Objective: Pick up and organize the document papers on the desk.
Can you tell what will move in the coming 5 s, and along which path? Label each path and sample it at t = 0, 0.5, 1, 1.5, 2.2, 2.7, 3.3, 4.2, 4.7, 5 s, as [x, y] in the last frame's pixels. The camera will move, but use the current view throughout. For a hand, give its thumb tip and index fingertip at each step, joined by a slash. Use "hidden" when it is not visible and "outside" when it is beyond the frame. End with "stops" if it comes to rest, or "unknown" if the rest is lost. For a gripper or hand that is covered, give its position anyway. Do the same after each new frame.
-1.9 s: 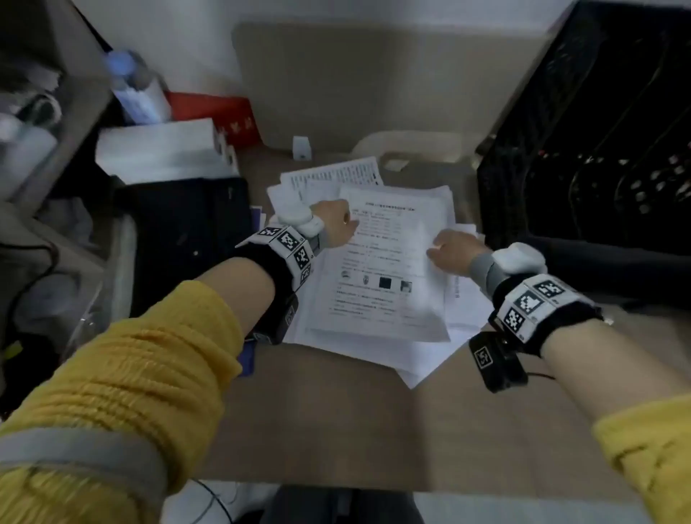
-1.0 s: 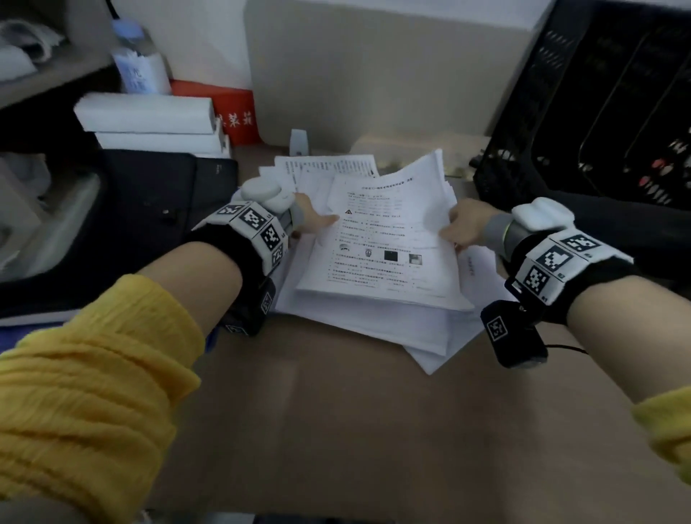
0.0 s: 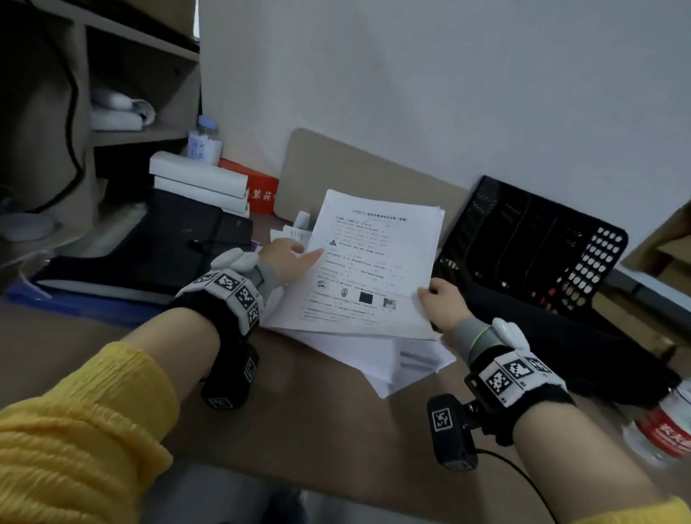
printed worksheet packet with small pictures: [367, 268] [352, 285] [354, 291] [354, 293] [358, 291] [362, 269] [362, 240] [343, 251] [327, 245] [316, 219]
text document with bold shaded headings: [351, 349] [351, 349] [351, 349] [351, 349] [351, 349] [351, 349] [351, 349] [351, 349] [372, 316] [378, 301]
left hand: [323, 251]/[306, 259] [329, 248]/[321, 252] [324, 263]/[317, 259] [325, 270]/[315, 260] [328, 261]/[316, 254] [331, 243]/[321, 239] [329, 254]/[332, 251] [316, 260]/[315, 258] [305, 252]/[298, 246] [297, 221]/[300, 210]
right hand: [424, 287]/[417, 294] [388, 275]/[391, 277] [393, 291]/[393, 290] [392, 300]/[394, 300] [399, 299]/[397, 297] [394, 287]/[389, 277] [411, 267]/[397, 269] [387, 302]/[389, 300] [391, 295]/[401, 289] [407, 285]/[420, 272]

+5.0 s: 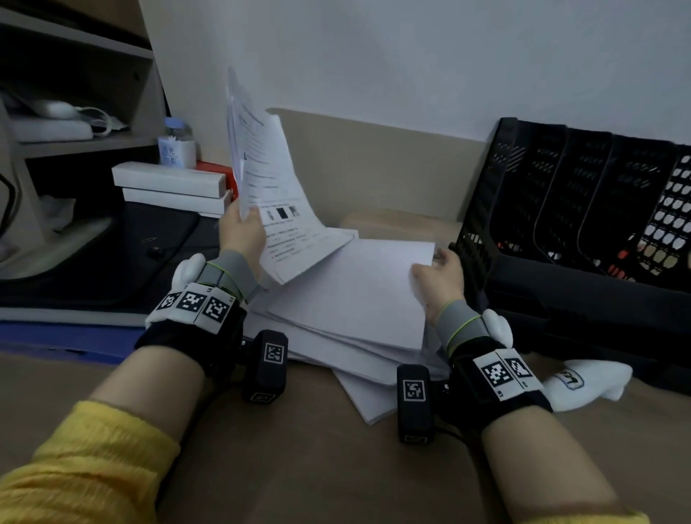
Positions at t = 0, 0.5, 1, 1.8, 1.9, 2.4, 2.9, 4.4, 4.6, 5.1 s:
printed worksheet packet with small pictures: [275, 200] [297, 210] [301, 208] [300, 214] [305, 201] [328, 189] [327, 131] [225, 139] [234, 140] [322, 250]
text document with bold shaded headings: [354, 292] [350, 299] [353, 289] [360, 277] [363, 277] [372, 248] [344, 225] [326, 211] stops
left hand: [256, 207]/[262, 195] [275, 216]/[288, 198] [281, 194]/[294, 211] [275, 227]/[305, 195] [277, 224]/[305, 198] [318, 194]/[321, 211] [322, 191]/[325, 215] [273, 161]/[285, 194] [283, 163]/[292, 197] [287, 198]/[296, 207]
right hand: [408, 269]/[428, 251] [419, 273]/[440, 264] [400, 268]/[433, 241] [382, 251]/[377, 224] [378, 270]/[367, 231] [395, 239]/[392, 204] [336, 257]/[327, 231] [376, 270]/[379, 268] [381, 273]/[391, 263] [434, 224]/[419, 216]

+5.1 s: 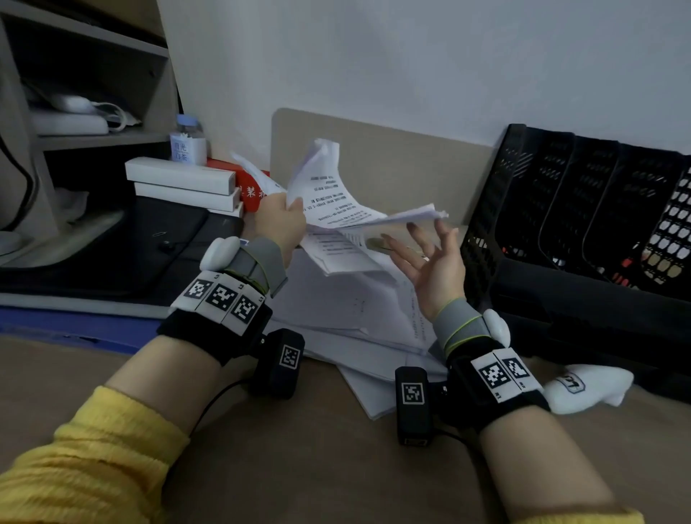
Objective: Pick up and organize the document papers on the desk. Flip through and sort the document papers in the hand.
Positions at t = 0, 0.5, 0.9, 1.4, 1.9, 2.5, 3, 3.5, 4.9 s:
printed worksheet packet with small pictures: [329, 248] [327, 172] [345, 256] [309, 255] [259, 275] hidden hidden hidden hidden
text document with bold shaded headings: [343, 208] [376, 204] [408, 183] [389, 207] [359, 223] [379, 197] [391, 197] [362, 230] [337, 240]
stapled contract termination form: [351, 303] [351, 303] [351, 303] [351, 303] [351, 303] [351, 303] [351, 303] [351, 303] [403, 302]
left hand: [298, 196]/[305, 205] [342, 191]/[353, 203] [342, 200]/[344, 196] [296, 163]/[306, 174] [329, 201]/[329, 211] [332, 183]/[325, 165] [352, 230]/[352, 223] [331, 220]/[328, 226] [316, 227]/[306, 234]
right hand: [441, 226]/[426, 218] [375, 221]/[392, 216] [418, 231]/[418, 213] [443, 243]/[443, 254] [418, 246]/[421, 268] [423, 234]/[418, 222] [395, 247]/[397, 239] [404, 246]/[401, 246] [436, 272]/[434, 271]

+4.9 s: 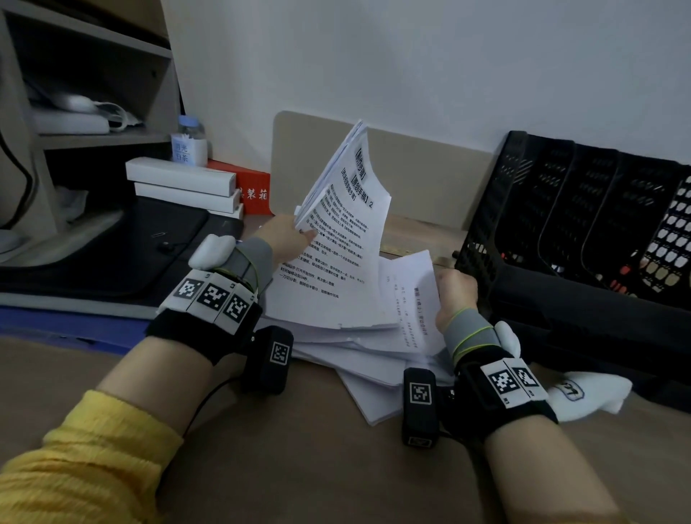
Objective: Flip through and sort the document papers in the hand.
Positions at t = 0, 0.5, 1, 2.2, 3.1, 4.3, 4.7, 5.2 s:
text document with bold shaded headings: [337, 243] [337, 239] [332, 239] [325, 234] [326, 236] [325, 236] [316, 232] [315, 233]
stapled contract termination form: [405, 308] [403, 304] [394, 278] [402, 264] [392, 257] [387, 248] [394, 230] [403, 216]
left hand: [316, 230]/[306, 237] [312, 223]/[304, 228] [310, 225]/[302, 227] [305, 226]/[296, 227] [306, 227]/[298, 230] [305, 228]/[297, 233] [293, 225]/[283, 227] [289, 224]/[282, 223]
right hand: [435, 277]/[433, 276] [418, 296]/[418, 290] [397, 289]/[395, 277] [448, 270]/[457, 234] [440, 268]/[428, 235] [415, 293]/[399, 282] [436, 272]/[423, 274] [461, 252]/[452, 261]

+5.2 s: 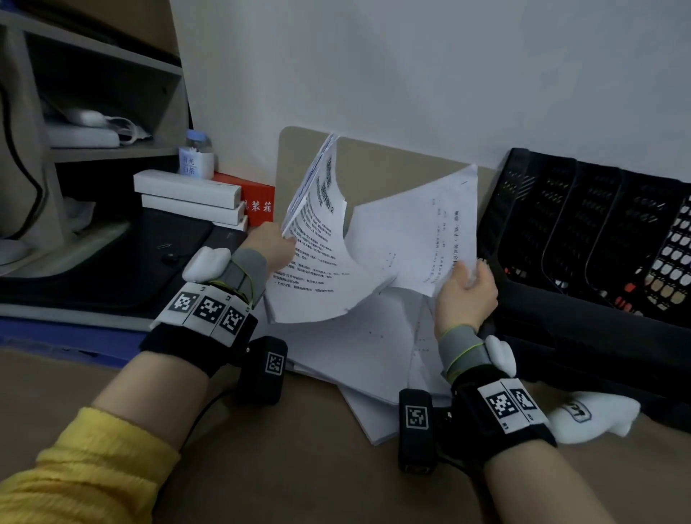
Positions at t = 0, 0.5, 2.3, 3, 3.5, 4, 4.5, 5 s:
text document with bold shaded headings: [318, 246] [308, 247] [308, 184] [271, 246] [289, 295] [318, 192] hidden hidden
stapled contract termination form: [408, 238] [421, 236] [346, 236] [373, 242] [373, 289] [346, 289] [372, 265] [413, 169]
left hand: [293, 238]/[286, 237] [273, 235]/[284, 248] [255, 231]/[262, 226] [256, 193]/[253, 213] [294, 226]/[285, 239] [296, 200]/[305, 222] [331, 242]/[339, 237] [345, 199]/[339, 190]
right hand: [465, 267]/[456, 277] [484, 269]/[480, 253] [460, 247]/[432, 241] [444, 276]/[442, 260] [446, 278]/[437, 288] [402, 270]/[382, 272] [426, 261]/[434, 246] [425, 236]/[442, 267]

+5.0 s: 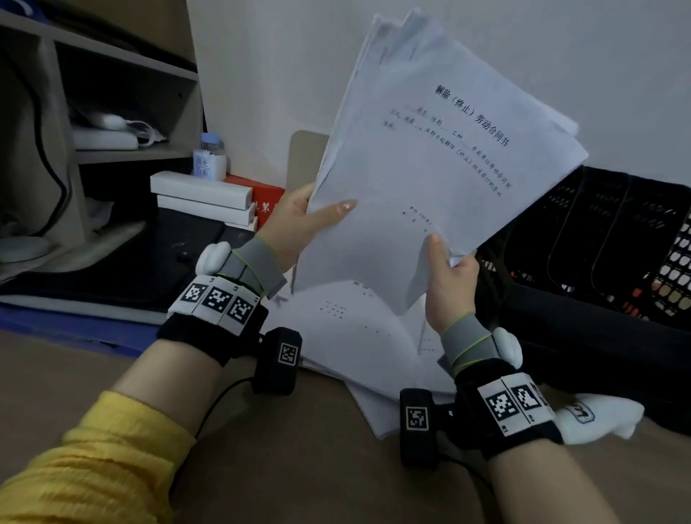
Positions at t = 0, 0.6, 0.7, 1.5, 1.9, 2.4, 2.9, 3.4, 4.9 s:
stapled contract termination form: [421, 173] [396, 200] [394, 207] [323, 186] [334, 206] [334, 212] [333, 214] [338, 225] [361, 161]
labor contract booklet with plain cover: [351, 333] [351, 333] [351, 333] [351, 333] [351, 333] [347, 333] [342, 338] [359, 327] [395, 260]
left hand: [355, 201]/[349, 192] [357, 249]/[335, 241] [356, 252]/[332, 242] [295, 208]/[285, 212] [304, 221]/[282, 220] [306, 226]/[288, 227] [306, 227]/[286, 224] [311, 237]/[295, 236] [322, 250]/[327, 250]
right hand: [431, 238]/[448, 268] [405, 267]/[401, 261] [403, 268]/[403, 262] [405, 285]/[407, 278] [411, 301]/[437, 299] [410, 300]/[424, 290] [392, 317]/[390, 311] [395, 292]/[401, 288] [433, 280]/[436, 296]

